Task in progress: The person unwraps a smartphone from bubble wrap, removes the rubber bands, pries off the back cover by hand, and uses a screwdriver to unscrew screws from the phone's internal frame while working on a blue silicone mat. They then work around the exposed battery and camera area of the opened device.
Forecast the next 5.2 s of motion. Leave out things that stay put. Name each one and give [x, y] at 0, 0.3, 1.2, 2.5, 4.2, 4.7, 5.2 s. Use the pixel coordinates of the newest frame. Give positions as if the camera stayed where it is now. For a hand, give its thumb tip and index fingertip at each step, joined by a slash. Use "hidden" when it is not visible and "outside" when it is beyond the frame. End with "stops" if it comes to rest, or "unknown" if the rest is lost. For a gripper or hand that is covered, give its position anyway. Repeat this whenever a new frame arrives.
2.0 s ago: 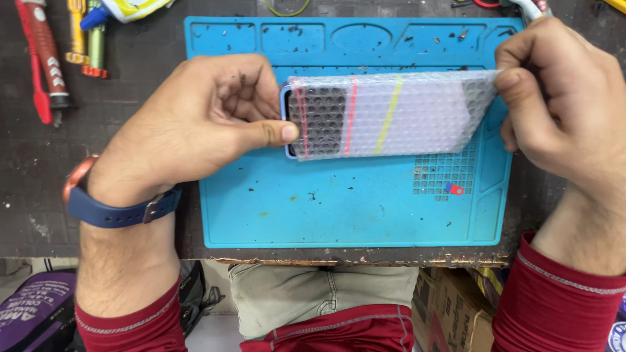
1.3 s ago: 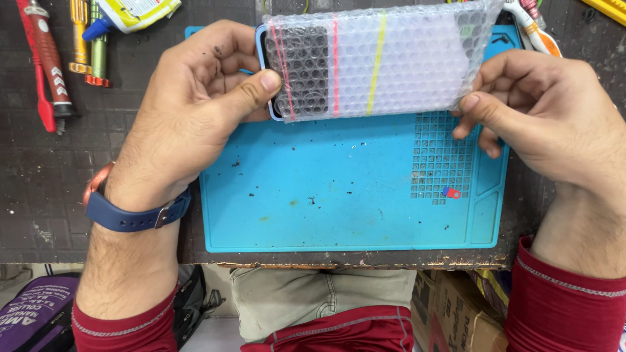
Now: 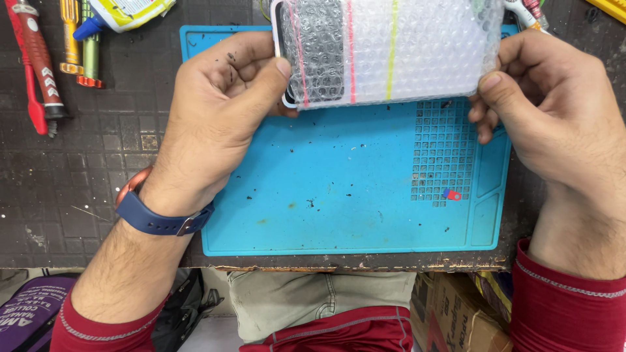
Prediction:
purple POCO smartphone: [383, 51] [405, 48] [383, 41] [315, 58] [369, 119] [338, 150] [324, 125]
bubble wrap sleeve: [391, 51] [423, 47] [492, 35] hidden hidden hidden hidden
red rubber band: [298, 54] [305, 52] [304, 50] [218, 2] [364, 56] [379, 111] [347, 72]
yellow rubber band: [392, 51] [416, 48] [412, 44] [332, 61] [375, 148] [320, 172] [326, 163]
red rubber band: [351, 52] [365, 50] [371, 46] [291, 51] [370, 116] [337, 139] [309, 117]
purple phone back cover: [389, 51] [413, 48] [390, 42] [323, 62] [371, 128] [331, 156] [319, 134]
left hand: [283, 66]/[299, 48] [287, 68]/[301, 44] [284, 65]/[294, 41] [236, 7]/[250, 15] [346, 123]/[339, 59] [361, 174]/[344, 81] [340, 132]/[339, 93]
right hand: [485, 75]/[479, 76] [539, 73]/[530, 78] outside/[576, 27] outside/[622, 49] unknown

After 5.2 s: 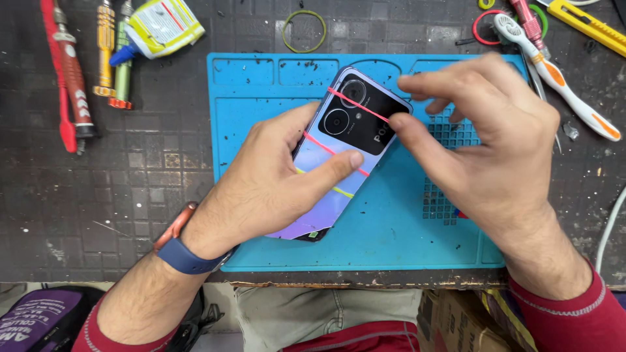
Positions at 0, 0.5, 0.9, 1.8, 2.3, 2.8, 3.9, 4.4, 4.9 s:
purple POCO smartphone: [337, 154] [332, 179] [331, 172] [329, 163] [316, 149] [318, 155] [291, 151] [263, 138] [227, 119]
red rubber band: [360, 106] [341, 115] [360, 92] hidden hidden hidden hidden hidden hidden
yellow rubber band: [339, 191] [347, 200] [344, 197] [333, 187] [313, 173] [324, 186] [299, 226] [310, 248] [421, 139]
red rubber band: [323, 147] [327, 164] [326, 157] [346, 160] [311, 136] [320, 146] [296, 136] [266, 123] [215, 95]
purple phone back cover: [333, 162] [333, 190] [329, 187] [327, 176] [319, 158] [325, 165] [300, 159] [274, 143] [232, 127]
left hand: [354, 162]/[351, 124] [348, 170]/[359, 121] [347, 166]/[361, 119] [337, 151]/[355, 93] [280, 93]/[344, 95] [292, 114]/[334, 79] [261, 92]/[309, 79] [189, 68]/[268, 43] [116, 62]/[217, 43]
right hand: [398, 117]/[408, 85] [363, 123]/[376, 111] [392, 86]/[404, 77] [503, 2]/[498, 26] [338, 155]/[340, 137] [327, 173]/[340, 159] [312, 283]/[320, 237] [304, 266]/[346, 249] [388, 165]/[425, 152]

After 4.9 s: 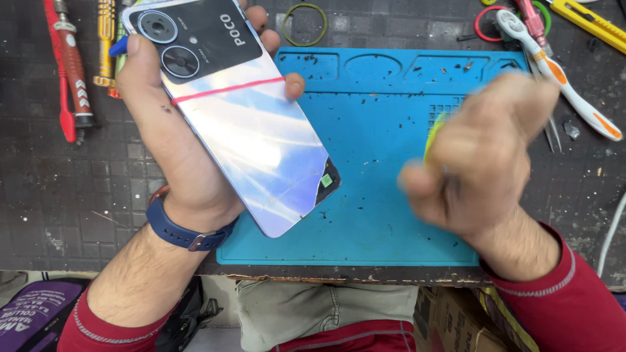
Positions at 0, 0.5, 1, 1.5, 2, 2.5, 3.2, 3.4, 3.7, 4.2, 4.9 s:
purple POCO smartphone: [240, 112] [297, 139] [311, 155] [330, 162] [332, 165] [333, 173] [303, 152] [294, 147] [287, 140] [247, 126] [287, 146]
yellow rubber band: [433, 135] hidden hidden hidden hidden hidden hidden hidden hidden outside outside
red rubber band: [229, 89] [301, 125] [315, 143] [332, 147] [337, 149] [345, 168] [316, 208] [320, 230] [327, 240] [378, 170] [481, 30]
purple phone back cover: [245, 121] [299, 148] [315, 164] hidden hidden hidden [310, 155] [302, 150] [295, 146] [254, 133] [290, 155]
left hand: [136, 56]/[233, 38] [244, 55]/[324, 52] [279, 91]/[337, 64] [322, 117]/[323, 44] [329, 126]/[320, 49] [337, 133]/[322, 54] [289, 92]/[289, 31] [274, 84]/[278, 23] [243, 71]/[258, 17] [160, 42]/[218, 4] [231, 59]/[288, 18]
right hand: [400, 161]/[438, 149] [526, 11]/[520, 8] [479, 31]/[501, 1] [340, 149]/[348, 136] [342, 150]/[352, 131] [348, 198]/[349, 163] [328, 283]/[332, 222] [326, 281]/[341, 238] [320, 268]/[366, 244] [338, 214]/[381, 200] [470, 41]/[480, 37]

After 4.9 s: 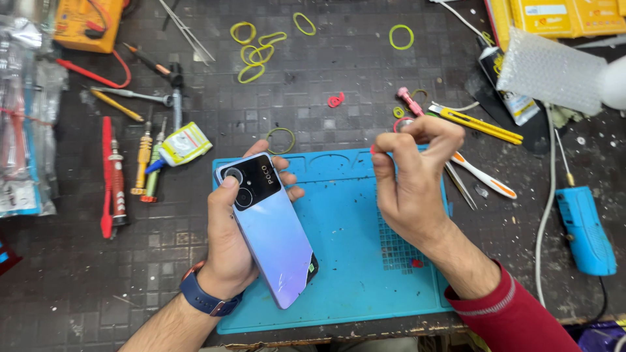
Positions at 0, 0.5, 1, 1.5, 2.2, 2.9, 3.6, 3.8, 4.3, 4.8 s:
purple POCO smartphone: [269, 227] [294, 237] [300, 233] [282, 217] [298, 199] [347, 234] [341, 233] [343, 237] [344, 242] [347, 244]
red rubber band: [374, 150] [360, 140] [368, 136] [363, 139] stops
purple phone back cover: [272, 233] [296, 243] [302, 239] [285, 222] [304, 196] [349, 232] [345, 231] [347, 234] [349, 239] [351, 241]
left hand: [229, 175]/[266, 141] [265, 183]/[303, 157] [267, 178]/[311, 174] [236, 170]/[287, 159] [304, 221]/[252, 173] [294, 204]/[362, 193] [324, 202]/[365, 193] [330, 205]/[363, 192] [332, 210]/[360, 191] [335, 212]/[361, 195]
right hand: [378, 151]/[382, 148] [361, 143]/[370, 141] [376, 140]/[374, 131] [327, 211]/[328, 191] [333, 210]/[358, 153] [359, 171]/[365, 169] [359, 165]/[366, 170] [360, 166]/[369, 175] [359, 168]/[372, 180] [360, 170]/[372, 181]

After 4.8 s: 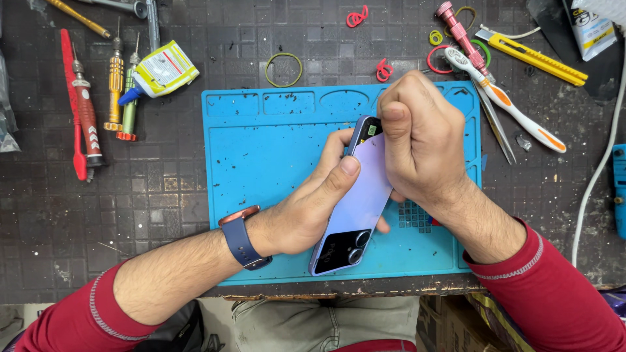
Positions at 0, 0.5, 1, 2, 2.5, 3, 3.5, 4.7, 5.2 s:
purple POCO smartphone: [357, 196] [361, 191] [362, 189] [359, 187] [366, 193] [365, 189] [373, 203] [359, 190] [359, 195]
purple phone back cover: [362, 193] [365, 190] [370, 188] [361, 185] [367, 191] [367, 187] [379, 198] [362, 187] [363, 191]
left hand: [347, 157]/[375, 140] [359, 153]/[380, 153] [366, 158]/[366, 129] [363, 243]/[355, 231] [370, 232]/[359, 224] [381, 286]/[369, 275] [369, 108]/[367, 103] [345, 117]/[390, 145] [352, 126]/[391, 168]
right hand: [383, 103]/[392, 122] [385, 91]/[405, 118] [386, 85]/[405, 113] [383, 88]/[402, 115] [396, 98]/[404, 121] [395, 91]/[410, 120] [421, 92]/[409, 122] [368, 131]/[383, 104] [382, 124]/[391, 121]

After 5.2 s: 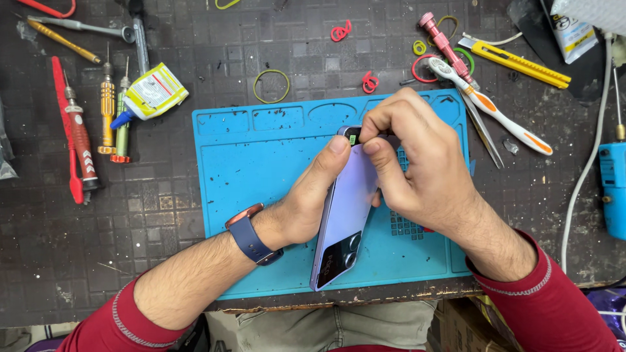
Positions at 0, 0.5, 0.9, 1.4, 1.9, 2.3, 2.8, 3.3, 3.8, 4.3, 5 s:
purple POCO smartphone: [346, 207] [344, 207] [341, 202] [340, 199] [337, 191] [338, 192] [339, 191] [332, 192] [315, 197] [322, 199] [310, 192]
purple phone back cover: [350, 202] [349, 203] [348, 199] [354, 197] [364, 194] [366, 193] [366, 192] [347, 191] [360, 171] [359, 190] [356, 198]
left hand: [336, 140]/[379, 177] [333, 136]/[378, 176] [328, 129]/[383, 160] [321, 122]/[381, 154] [312, 106]/[376, 118] [316, 109]/[379, 118] [320, 109]/[383, 128] [323, 120]/[375, 128] [333, 128]/[346, 111] [335, 127]/[356, 116] [318, 112]/[355, 114]
right hand: [365, 137]/[374, 134] [369, 136]/[375, 138] [370, 137]/[374, 129] [385, 155]/[383, 153] [410, 148]/[401, 153] [409, 144]/[398, 146] [404, 137]/[395, 141] [367, 181]/[349, 144] [325, 238]/[328, 224] [325, 241]/[326, 227] [346, 235]/[335, 235]

